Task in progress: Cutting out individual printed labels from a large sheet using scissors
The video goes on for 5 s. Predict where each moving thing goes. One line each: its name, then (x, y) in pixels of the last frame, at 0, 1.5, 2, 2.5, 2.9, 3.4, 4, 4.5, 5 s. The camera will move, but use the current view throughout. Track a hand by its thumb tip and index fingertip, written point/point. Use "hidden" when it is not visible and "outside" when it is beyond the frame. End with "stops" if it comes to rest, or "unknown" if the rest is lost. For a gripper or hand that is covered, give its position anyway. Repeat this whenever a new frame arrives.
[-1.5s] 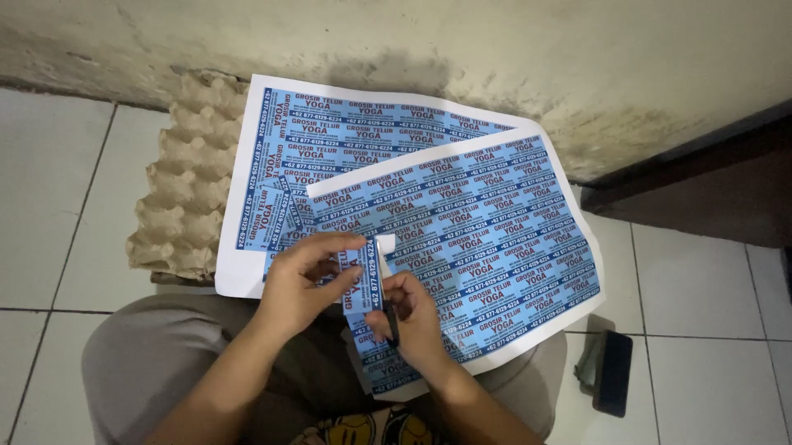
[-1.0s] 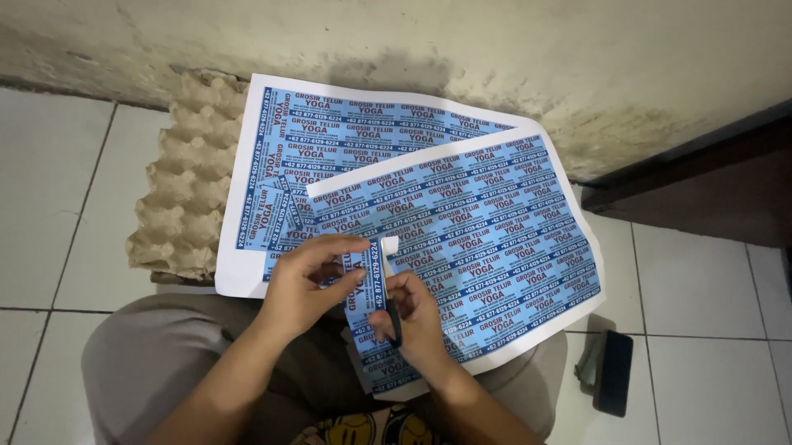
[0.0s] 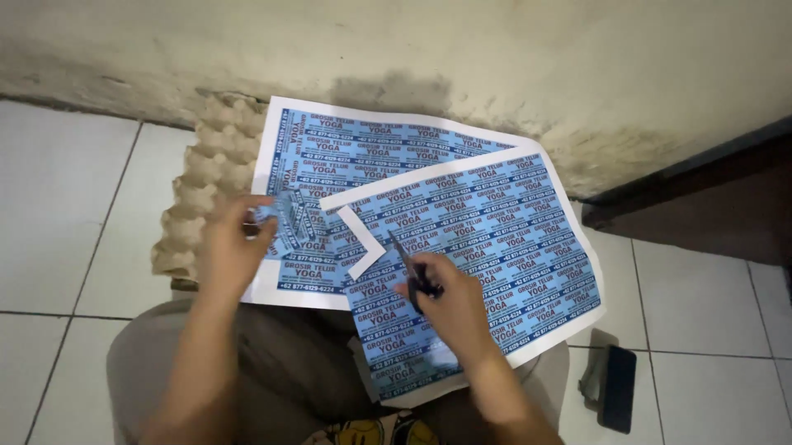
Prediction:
black-handled scissors: (412, 268) (468, 377) (496, 366) (458, 371) (436, 378) (438, 358) (543, 339) (539, 294) (540, 296)
large sheet of blue labels: (468, 262) (456, 273) (455, 264) (450, 247) (449, 243) (458, 238) (432, 212) (395, 205) (391, 206)
small blue label: hidden hidden hidden (562, 300) (563, 296) (566, 289) (529, 290) (490, 283) (490, 284)
left hand: (272, 224)/(270, 204) (301, 225)/(303, 203) (339, 251)/(311, 223) (350, 258)/(357, 235) (349, 250)/(351, 222) (355, 270)/(346, 218) (295, 268)/(309, 208) (236, 262)/(245, 203) (243, 260)/(253, 204)
right hand: (396, 289)/(412, 260) (469, 383)/(456, 366) (465, 372)/(478, 362) (422, 386)/(442, 365) (408, 402)/(412, 353) (408, 381)/(422, 326) (519, 333)/(550, 308) (516, 300)/(545, 278) (515, 300)/(538, 280)

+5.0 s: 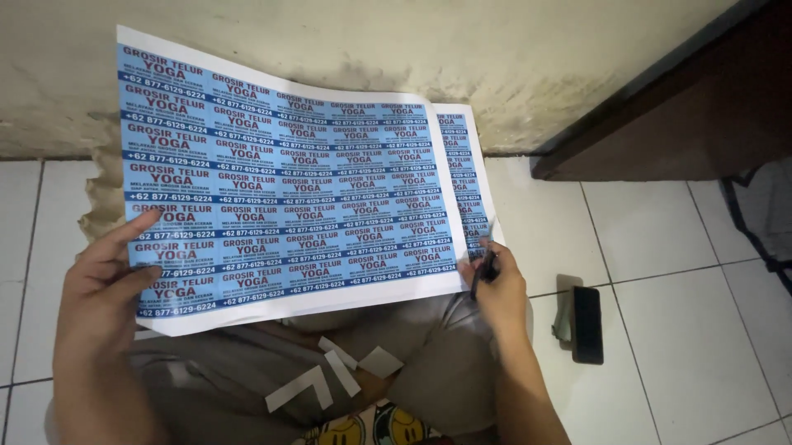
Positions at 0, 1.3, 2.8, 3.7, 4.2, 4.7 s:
black-handled scissors: (485, 260) (491, 265) (398, 330) stops
left hand: (155, 282)/(154, 219) (370, 291)/(379, 274) (379, 291)/(379, 286) stops
right hand: (462, 267)/(482, 243) (465, 276)/(477, 247) (392, 352)/(395, 326) stops

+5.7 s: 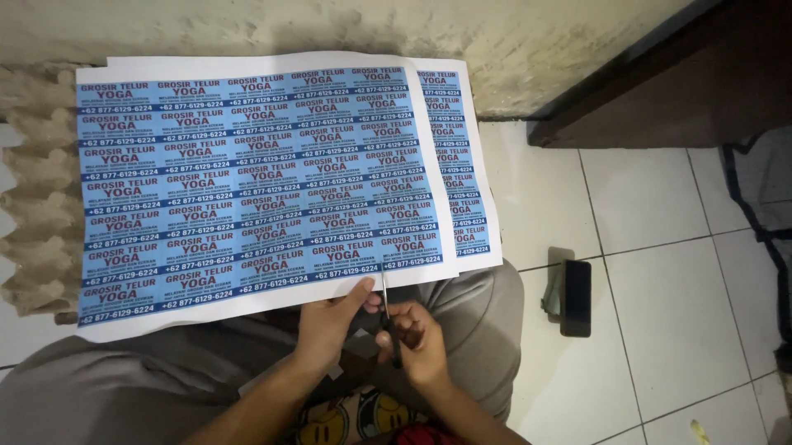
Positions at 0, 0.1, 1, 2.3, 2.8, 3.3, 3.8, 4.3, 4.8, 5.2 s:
black-handled scissors: (390, 321) (390, 321) (389, 320) (390, 319) (392, 309) (392, 310) (394, 306) (393, 306) (390, 310) (475, 355)
large sheet of blue labels: (264, 190) (263, 190) (263, 188) (266, 198) (270, 201) (270, 203) (274, 206) (272, 204) (274, 204) (247, 185)
small blue label: (410, 248) (410, 248) (410, 249) (412, 253) (414, 257) (414, 256) (417, 259) (415, 259) (417, 262) (387, 253)
left hand: (367, 287)/(369, 280) (367, 286)/(369, 281) (340, 276)/(354, 276) (351, 279)/(357, 279) (354, 282)/(356, 279) (353, 281)/(358, 282) (355, 283)/(357, 280) (356, 283)/(352, 273) (349, 281)/(339, 271) (315, 265)/(300, 239)
right hand: (380, 338)/(386, 314) (382, 338)/(387, 314) (383, 336)/(386, 316) (384, 331)/(387, 313) (384, 324)/(388, 308) (382, 322)/(387, 308) (386, 317)/(390, 301) (385, 315)/(391, 303) (382, 328)/(388, 303) (493, 392)/(443, 343)

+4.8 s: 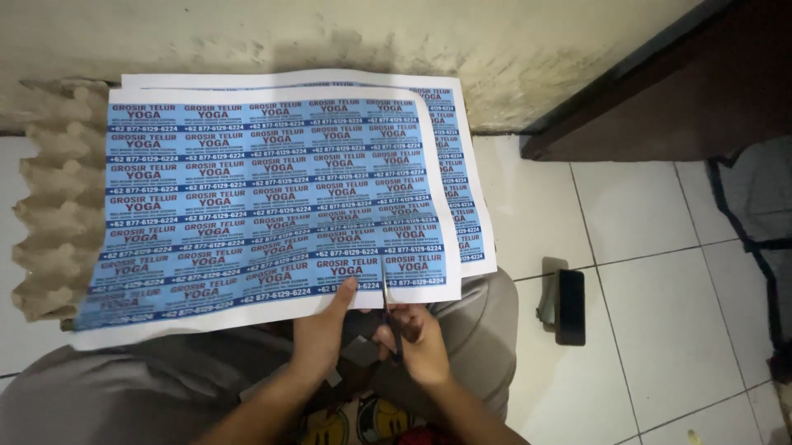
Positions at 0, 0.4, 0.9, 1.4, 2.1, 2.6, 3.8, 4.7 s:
black-handled scissors: (389, 315) (471, 357) (444, 248) (429, 252) (450, 282) (445, 284) (446, 285) (442, 290)
large sheet of blue labels: (277, 213) (252, 194) (251, 201) (241, 201) stops
small blue label: (415, 268) (386, 260) (372, 281) (360, 293) (361, 298) stops
left hand: (349, 287)/(339, 277) (316, 271)/(302, 246) (301, 286)/(289, 248) (374, 313)/(368, 286) (376, 314)/(373, 293) stops
right hand: (381, 333)/(387, 309) (489, 392)/(441, 346) (418, 262)/(433, 237) (407, 269)/(422, 234) (463, 306)/(447, 283) (454, 307)/(441, 285) (454, 309)/(440, 288) (450, 313)/(438, 291)

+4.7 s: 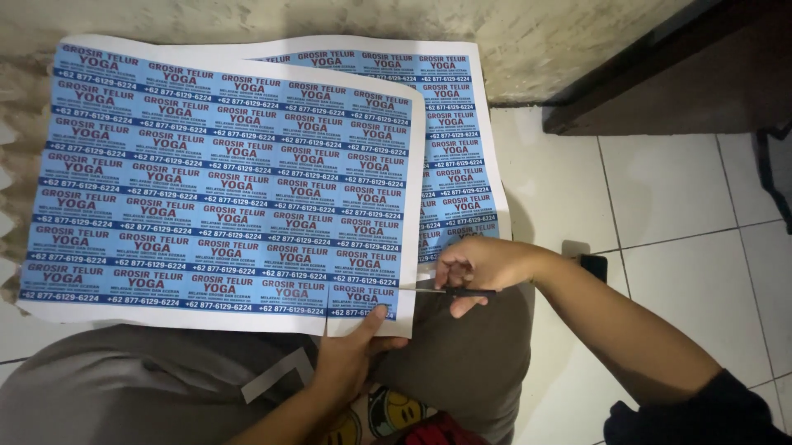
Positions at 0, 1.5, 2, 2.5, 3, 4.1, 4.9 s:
black-handled scissors: (449, 292) (439, 294) (438, 295) (433, 294) (430, 296) (426, 299) (422, 298)
left hand: (378, 310)/(376, 295) (373, 309)/(373, 296) (373, 310)/(376, 295) (374, 311)/(374, 296) (376, 311)/(375, 296) (364, 313)/(348, 289) (364, 313)/(350, 288)
right hand: (457, 320)/(444, 293) (443, 320)/(437, 298) (446, 322)/(438, 297) (438, 324)/(431, 298) (431, 323)/(430, 300) (430, 330)/(435, 306) (425, 328)/(436, 309)

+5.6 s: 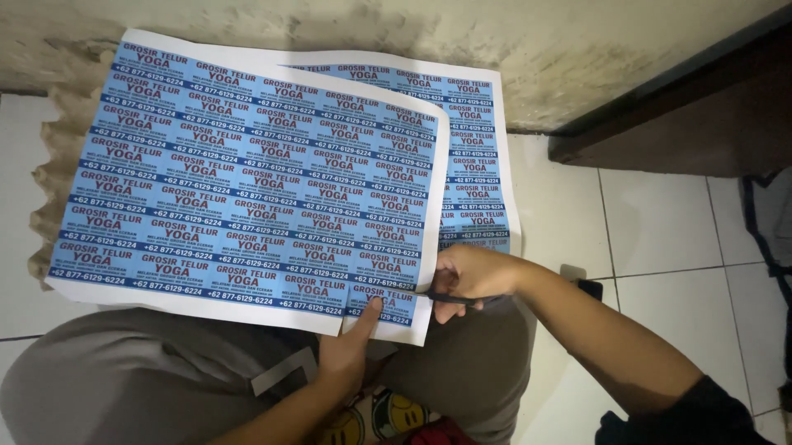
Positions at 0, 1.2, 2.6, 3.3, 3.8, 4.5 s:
left hand: (375, 308)/(363, 286) (374, 308)/(362, 290) (370, 308)/(351, 279) (373, 305)/(357, 281) (373, 311)/(361, 285) (382, 318)/(381, 294)
right hand: (442, 314)/(439, 311) (440, 301)/(433, 298) (436, 306)/(427, 297) (435, 309)/(424, 293) (445, 308)/(426, 287) (440, 307)/(429, 299)

